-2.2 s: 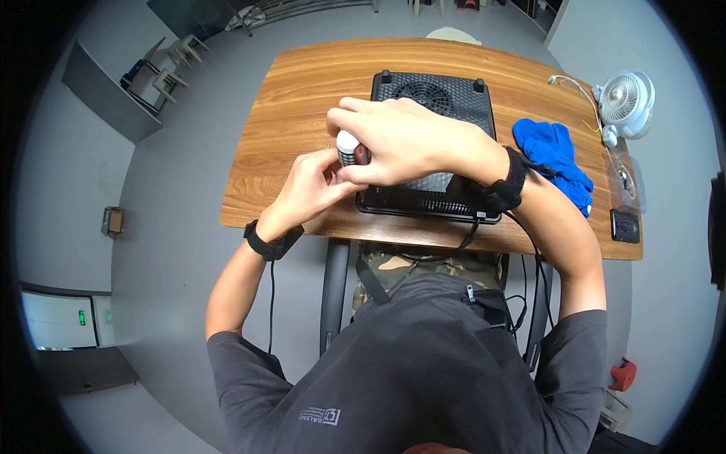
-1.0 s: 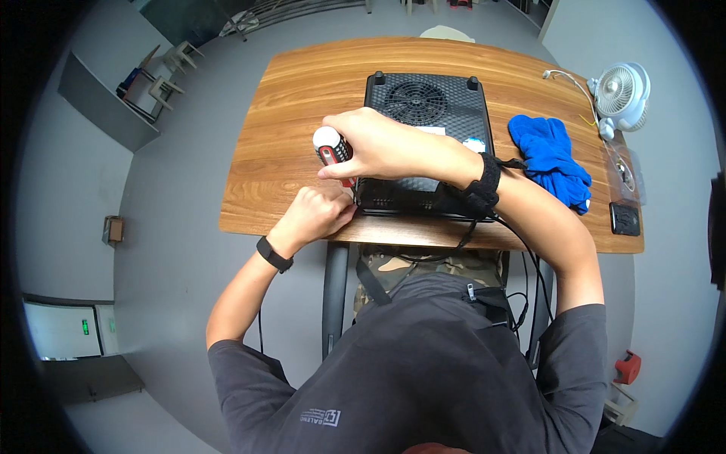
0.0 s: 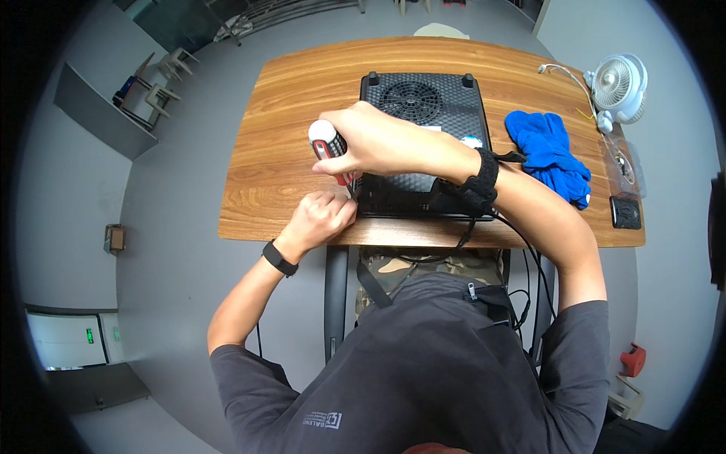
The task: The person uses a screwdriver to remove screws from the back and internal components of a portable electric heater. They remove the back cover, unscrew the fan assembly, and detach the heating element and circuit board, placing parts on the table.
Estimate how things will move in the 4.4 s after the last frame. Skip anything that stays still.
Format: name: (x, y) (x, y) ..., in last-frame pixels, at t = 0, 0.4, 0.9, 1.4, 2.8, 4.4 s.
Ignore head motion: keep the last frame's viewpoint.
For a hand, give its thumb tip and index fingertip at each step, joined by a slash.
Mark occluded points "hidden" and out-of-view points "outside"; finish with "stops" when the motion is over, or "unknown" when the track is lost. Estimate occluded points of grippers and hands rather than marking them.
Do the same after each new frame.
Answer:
red, black and white screwdriver: (335, 159) (332, 137) (309, 122) (314, 108) (522, 174) (519, 164)
left hand: (347, 209)/(344, 208) (341, 192)/(334, 193) (316, 169)/(312, 166) (317, 163)/(312, 163) (506, 196)/(502, 171) (507, 192)/(502, 177)
right hand: (317, 172)/(332, 148) (311, 145)/(327, 123) (289, 119)/(307, 113) (294, 103)/(311, 99) (509, 188)/(523, 157) (505, 180)/(522, 156)

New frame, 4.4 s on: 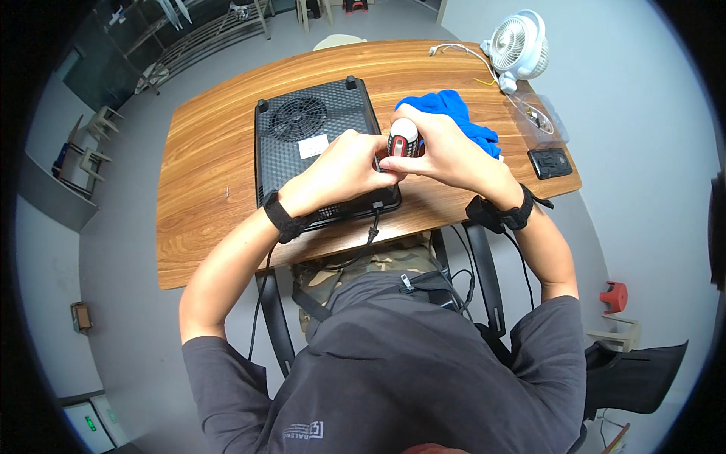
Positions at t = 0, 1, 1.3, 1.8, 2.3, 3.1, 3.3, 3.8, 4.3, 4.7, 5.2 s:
red, black and white screwdriver: (400, 146) (391, 154) (389, 147) (386, 146) (390, 146) (389, 150) (392, 154) (387, 154) (392, 151) stops
right hand: (385, 166)/(400, 138) (394, 143)/(386, 139) (382, 137)/(399, 127) (384, 147)/(399, 135) (382, 152)/(395, 133) (388, 159)/(397, 134) (391, 160)/(392, 135) (387, 163)/(387, 139) (391, 162)/(397, 136) (386, 152)/(389, 123) (382, 161)/(392, 132)

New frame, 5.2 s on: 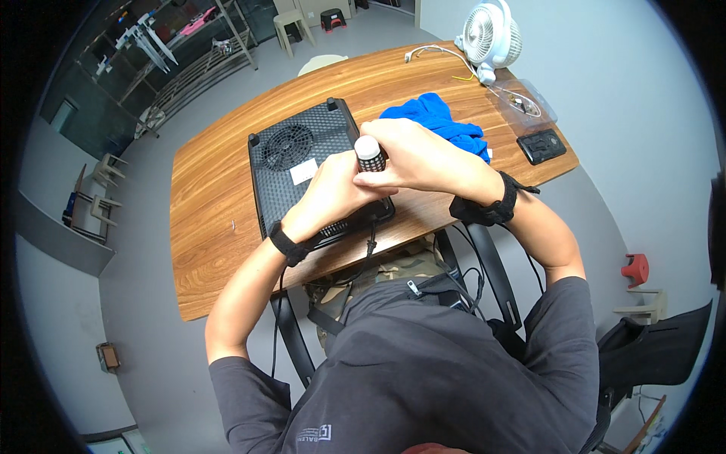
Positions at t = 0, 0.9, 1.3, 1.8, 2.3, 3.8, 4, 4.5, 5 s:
red, black and white screwdriver: (371, 160) (373, 163) (374, 159) (369, 151) (312, 133) (394, 125) (405, 137) (405, 142) (387, 139)
left hand: (389, 190)/(379, 173) (390, 199)/(378, 180) (396, 191)/(376, 177) (378, 201)/(369, 184) (341, 190)/(334, 187) (229, 231)/(225, 233) stops
right hand: (365, 175)/(370, 146) (363, 175)/(375, 148) (361, 171)/(379, 148) (351, 153)/(370, 126) (299, 126)/(321, 99) (380, 106)/(400, 103) (389, 120)/(408, 118) (383, 123)/(404, 122) (370, 121)/(386, 126)

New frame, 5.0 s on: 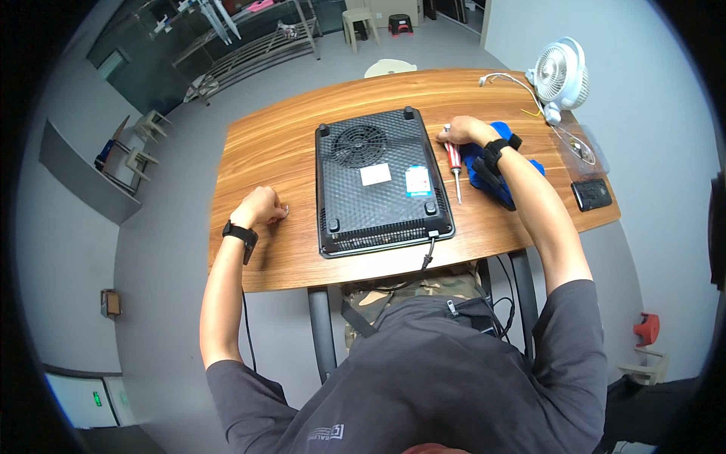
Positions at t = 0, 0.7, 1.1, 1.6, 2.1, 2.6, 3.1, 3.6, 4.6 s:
left hand: (283, 215)/(274, 219) (284, 218)/(275, 213) (325, 202)/(314, 197) (346, 216)/(327, 186) (344, 218)/(329, 185) (341, 219)/(329, 186) (338, 218)/(325, 189) (335, 221)/(321, 190) (316, 141)/(321, 133)
right hand: (438, 137)/(451, 145) (439, 137)/(465, 134) (432, 113)/(449, 108) (402, 119)/(404, 110) (407, 121)/(409, 111) (406, 119)/(408, 111) (403, 113)/(413, 96) (401, 110)/(409, 101) (402, 119)/(407, 119)

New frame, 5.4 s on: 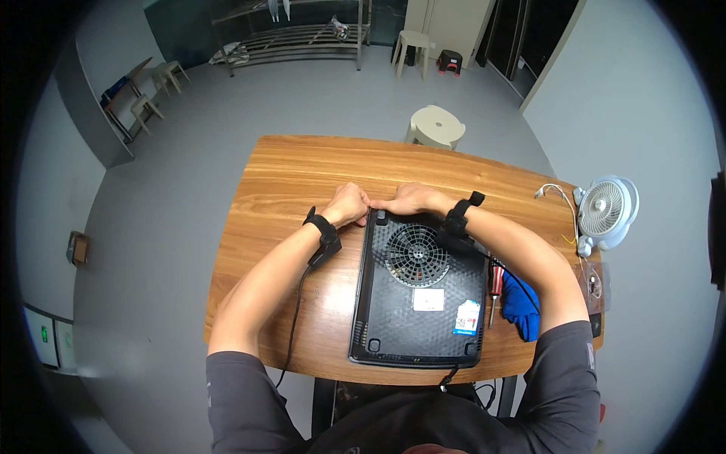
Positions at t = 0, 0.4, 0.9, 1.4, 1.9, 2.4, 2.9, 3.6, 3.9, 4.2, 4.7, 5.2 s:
left hand: (362, 208)/(367, 211) (365, 209)/(366, 211) (366, 192)/(370, 198) (370, 195)/(375, 201) (366, 192)/(373, 196) (369, 191)/(377, 194) (372, 190)/(377, 193) (372, 191)/(376, 194) (371, 193)/(375, 195) (370, 192)/(374, 193) (375, 189)/(377, 191) (377, 196)/(372, 195)
right hand: (366, 204)/(402, 207) (373, 202)/(400, 210) (371, 200)/(401, 209) (382, 203)/(394, 201) stops

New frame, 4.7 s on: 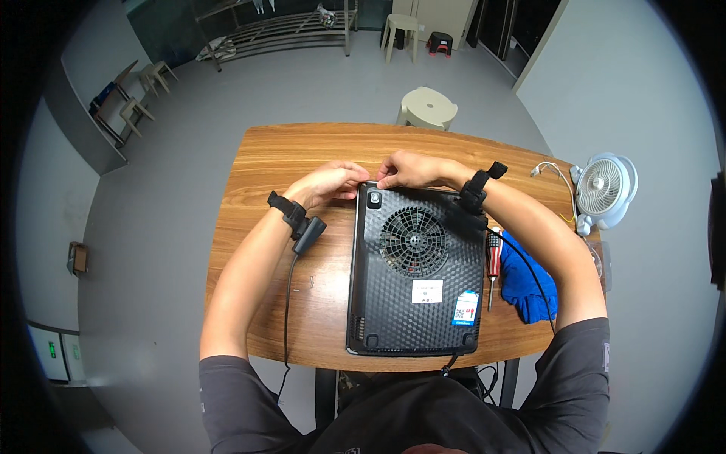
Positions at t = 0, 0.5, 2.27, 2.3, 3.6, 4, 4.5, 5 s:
black heater back cover with fan and copper coil: (417, 272) (417, 273) (417, 271) (418, 270) (542, 290) (532, 284) (534, 269) (438, 267)
left hand: (365, 176)/(367, 177) (368, 182)/(363, 182) (358, 240)/(354, 237) (363, 250)/(354, 237) (558, 236)/(556, 200) (486, 213)/(488, 214) (462, 247)/(453, 253) (368, 241)/(361, 238)
right hand: (376, 189)/(381, 184) (376, 189)/(380, 185) (375, 183)/(378, 178) (375, 182)/(378, 178) (559, 243)/(549, 219) (567, 243)/(560, 228) (602, 246)/(589, 230) (499, 259)/(488, 242)

